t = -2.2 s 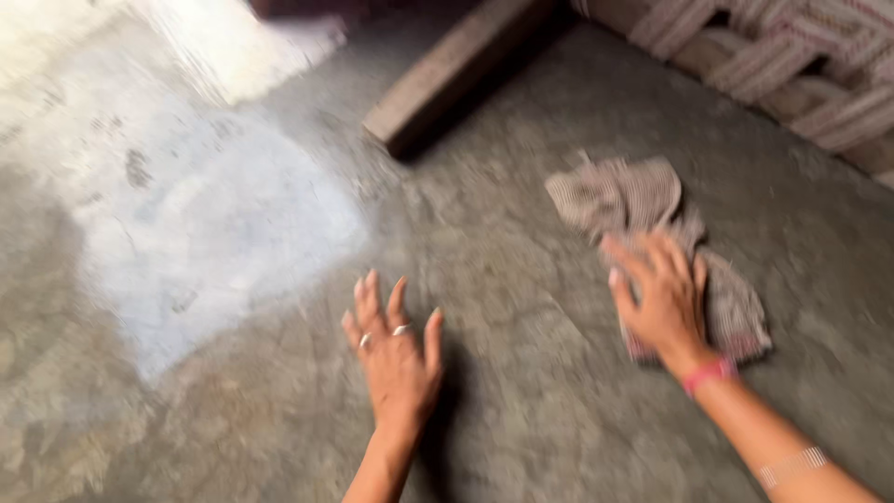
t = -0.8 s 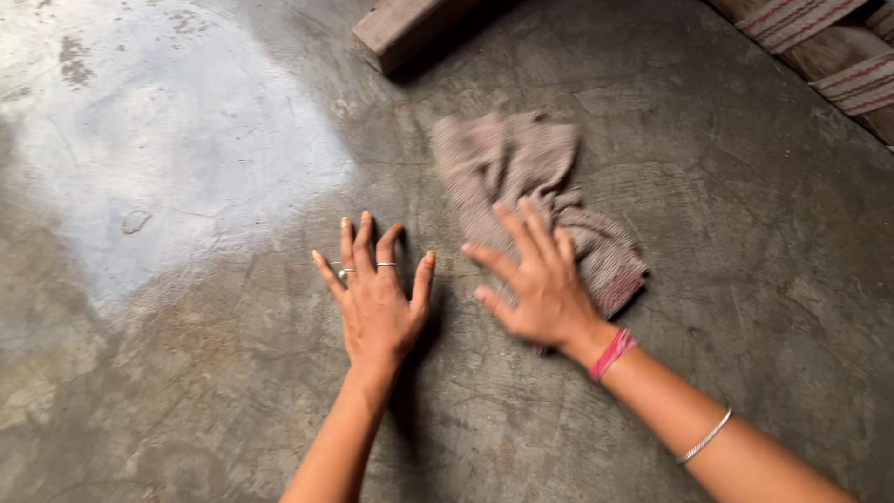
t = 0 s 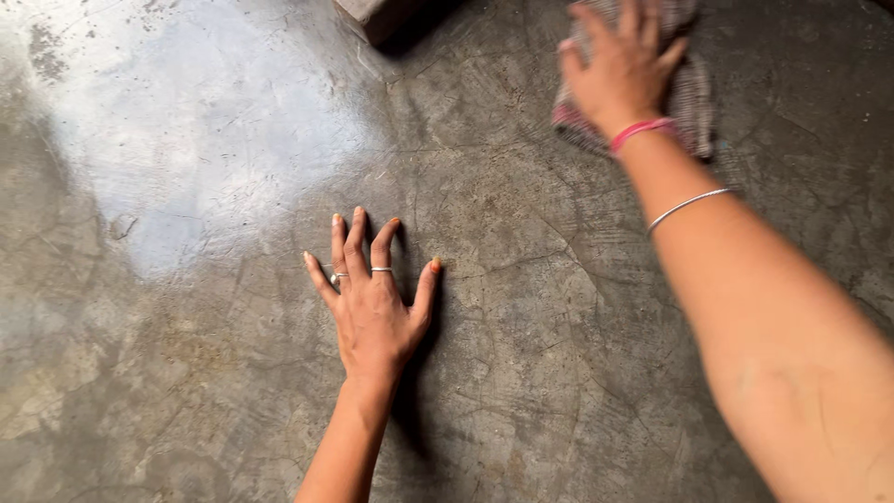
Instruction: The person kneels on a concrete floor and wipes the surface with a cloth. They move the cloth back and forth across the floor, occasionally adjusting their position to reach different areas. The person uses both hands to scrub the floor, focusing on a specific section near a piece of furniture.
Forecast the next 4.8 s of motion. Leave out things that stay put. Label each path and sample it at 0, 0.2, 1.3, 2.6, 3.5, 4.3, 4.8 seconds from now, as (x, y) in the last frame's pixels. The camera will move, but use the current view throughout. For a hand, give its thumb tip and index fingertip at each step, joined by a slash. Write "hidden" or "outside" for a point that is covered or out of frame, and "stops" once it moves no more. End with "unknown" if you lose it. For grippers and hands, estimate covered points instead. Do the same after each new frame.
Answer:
beige cloth with red stripe: (636, 59) (697, 77) hidden outside (378, 367) (879, 364) (375, 374)
left hand: (437, 263)/(391, 221) (434, 262)/(386, 219) (424, 253)/(379, 212) (439, 256)/(393, 211) (313, 408)/(295, 358) (400, 459)/(353, 411) (391, 473)/(319, 427)
right hand: (568, 48)/(579, 10) (639, 51)/(655, 20) unknown

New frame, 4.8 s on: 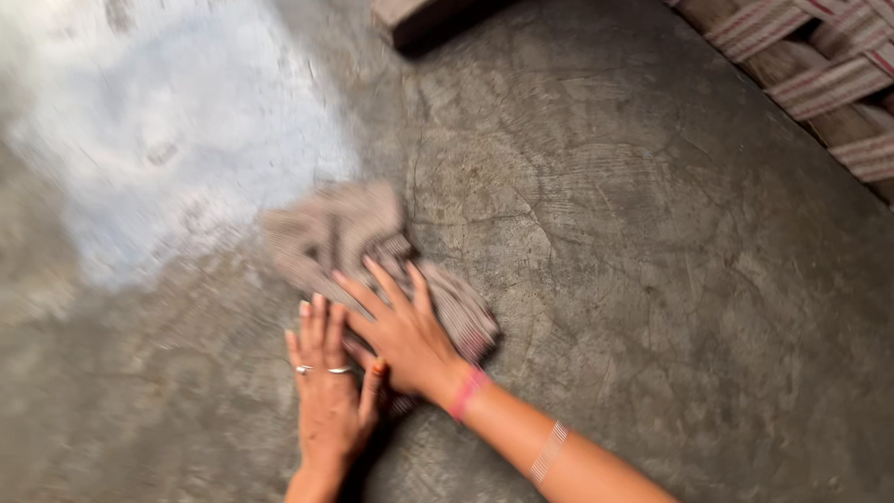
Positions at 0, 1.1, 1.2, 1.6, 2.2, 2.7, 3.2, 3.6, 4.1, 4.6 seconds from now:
beige cloth with red stripe: (380, 282) (658, 260) (598, 286) (274, 398) (441, 222) (582, 259) outside (240, 313) (588, 255) (315, 455)
left hand: (384, 357)/(332, 304) (348, 391)/(298, 346) (312, 420)/(256, 378) outside/(172, 454) outside/(184, 455) outside/(180, 453) outside outside (248, 491)/(144, 495) outside
right hand: (352, 342)/(336, 300) (604, 278)/(627, 234) (531, 305)/(549, 256) (247, 487)/(215, 440) (417, 264)/(418, 223) (537, 282)/(550, 250) outside (240, 359)/(206, 329) (545, 277)/(554, 240) outside

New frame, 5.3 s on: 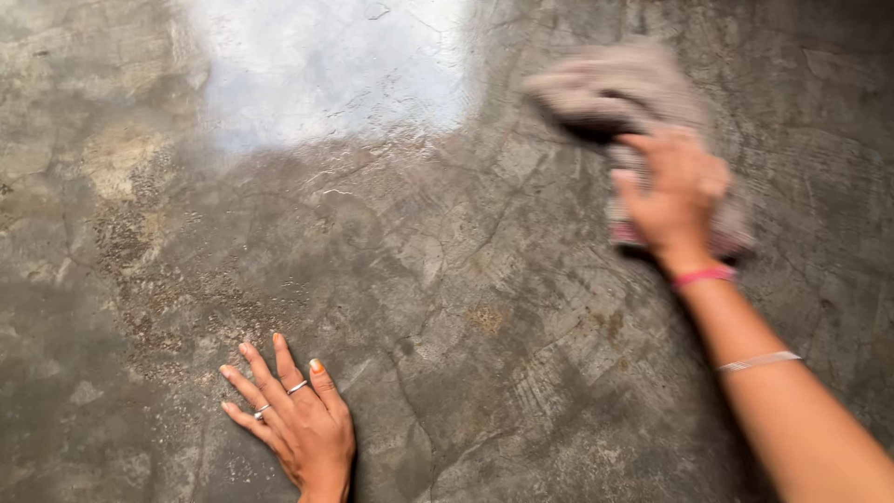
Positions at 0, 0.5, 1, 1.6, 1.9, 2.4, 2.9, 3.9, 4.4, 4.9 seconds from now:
beige cloth with red stripe: (657, 140) (727, 296) (376, 301) (731, 173) (739, 230) (286, 417) (201, 401) outside outside outside
left hand: (317, 366)/(273, 338) (317, 364)/(267, 338) (323, 368)/(279, 337) (334, 358)/(288, 329) (326, 366)/(272, 340) (242, 457)/(209, 434) (193, 349)/(126, 341) (15, 456)/outside (15, 433)/outside outside
right hand: (619, 180)/(630, 146) (654, 321)/(687, 284) (350, 366)/(327, 329) (681, 197)/(716, 160) (667, 238)/(694, 208) (312, 455)/(279, 431) (248, 460)/(212, 426) outside outside/(113, 502) outside

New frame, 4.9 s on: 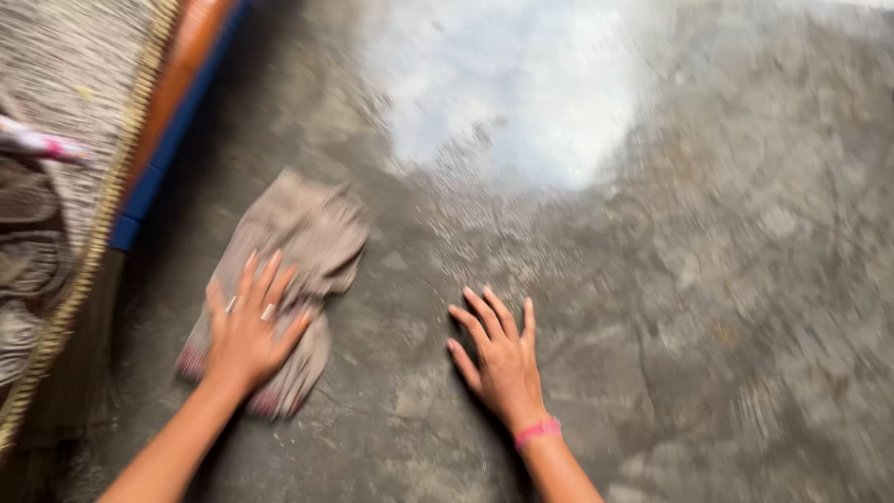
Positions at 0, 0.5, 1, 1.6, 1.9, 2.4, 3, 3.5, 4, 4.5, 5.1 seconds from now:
beige cloth with red stripe: (279, 291) (220, 307) (273, 218) (219, 323) (358, 331) (472, 346) (551, 261) outside (560, 391) (598, 258) outside
left hand: (309, 317)/(291, 265) (261, 329)/(237, 274) (307, 247)/(285, 197) (272, 350)/(240, 298) (433, 369)/(417, 316) (436, 317)/(444, 293) (596, 381)/(616, 331) (472, 384)/(531, 311) (524, 334)/(536, 271) (541, 338)/(553, 270) (545, 357)/(579, 280)
right hand: (452, 346)/(456, 309) (464, 356)/(471, 320) (467, 344)/(475, 309) (467, 341)/(476, 310) (476, 327)/(494, 294) (403, 402)/(407, 350) (512, 284)/(523, 258) (881, 502)/outside (489, 409)/(499, 368) (563, 263)/(574, 236) outside

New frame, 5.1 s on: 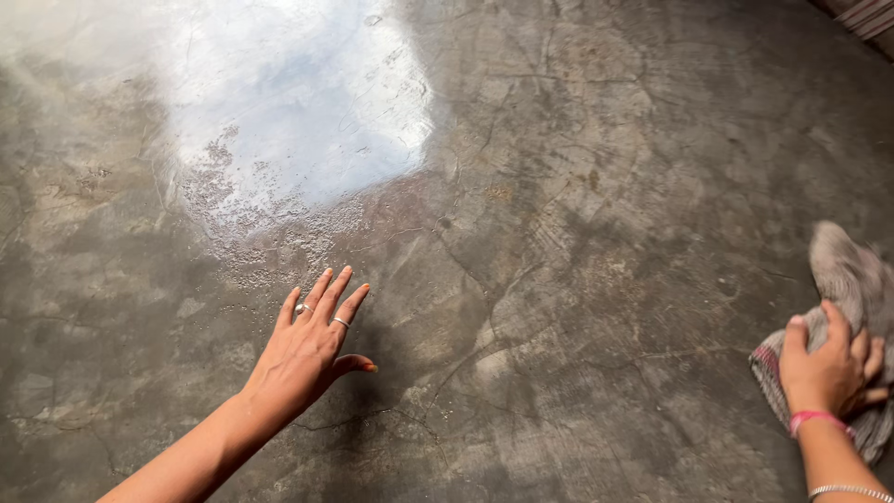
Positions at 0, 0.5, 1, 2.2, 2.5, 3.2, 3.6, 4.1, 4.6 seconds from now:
beige cloth with red stripe: (835, 342) (497, 358) (310, 283) (522, 355) (575, 376) (740, 329) outside outside outside
left hand: (376, 367)/(364, 279) (401, 347)/(385, 274) (381, 361)/(367, 285) (482, 330)/(474, 251) (529, 323)/(538, 258) (645, 427)/(686, 357) (861, 424)/(850, 367) outside/(884, 345) outside/(868, 333)
right hand: (784, 320)/(817, 302) (446, 396)/(454, 346) (331, 288)/(314, 259) (541, 417)/(501, 374) (606, 417)/(547, 361) (720, 375)/(743, 336) outside outside outside

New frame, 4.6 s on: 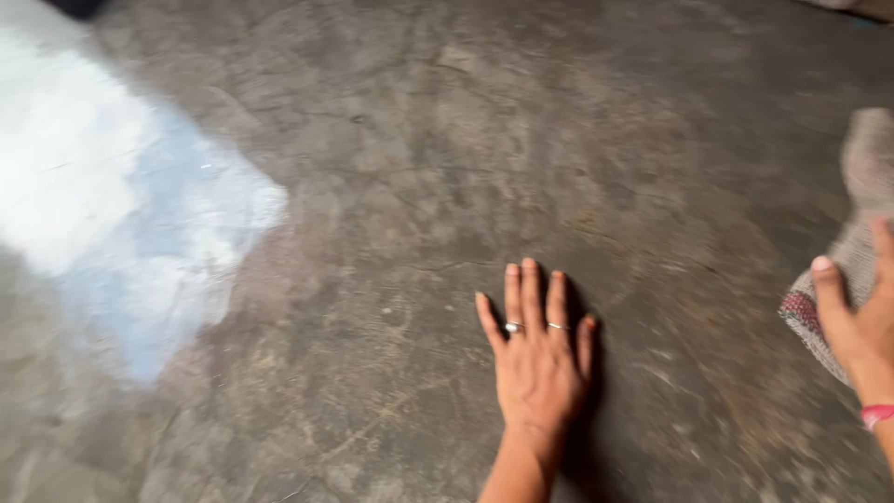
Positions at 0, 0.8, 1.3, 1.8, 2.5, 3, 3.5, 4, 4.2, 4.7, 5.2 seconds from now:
beige cloth with red stripe: (859, 251) (807, 95) hidden hidden (670, 141) outside (436, 290) (462, 151) (442, 225) (352, 342) (427, 142)
left hand: (591, 317)/(553, 270) (590, 320)/(558, 269) (587, 316)/(555, 268) (597, 314)/(565, 264) (603, 327)/(572, 274) (586, 342)/(552, 289) (403, 409)/(366, 372) (409, 394)/(369, 360) (391, 405)/(360, 369) (238, 413)/(200, 389) (284, 396)/(231, 372)
right hand: (812, 249)/(865, 214) (724, 100)/(755, 57) unknown

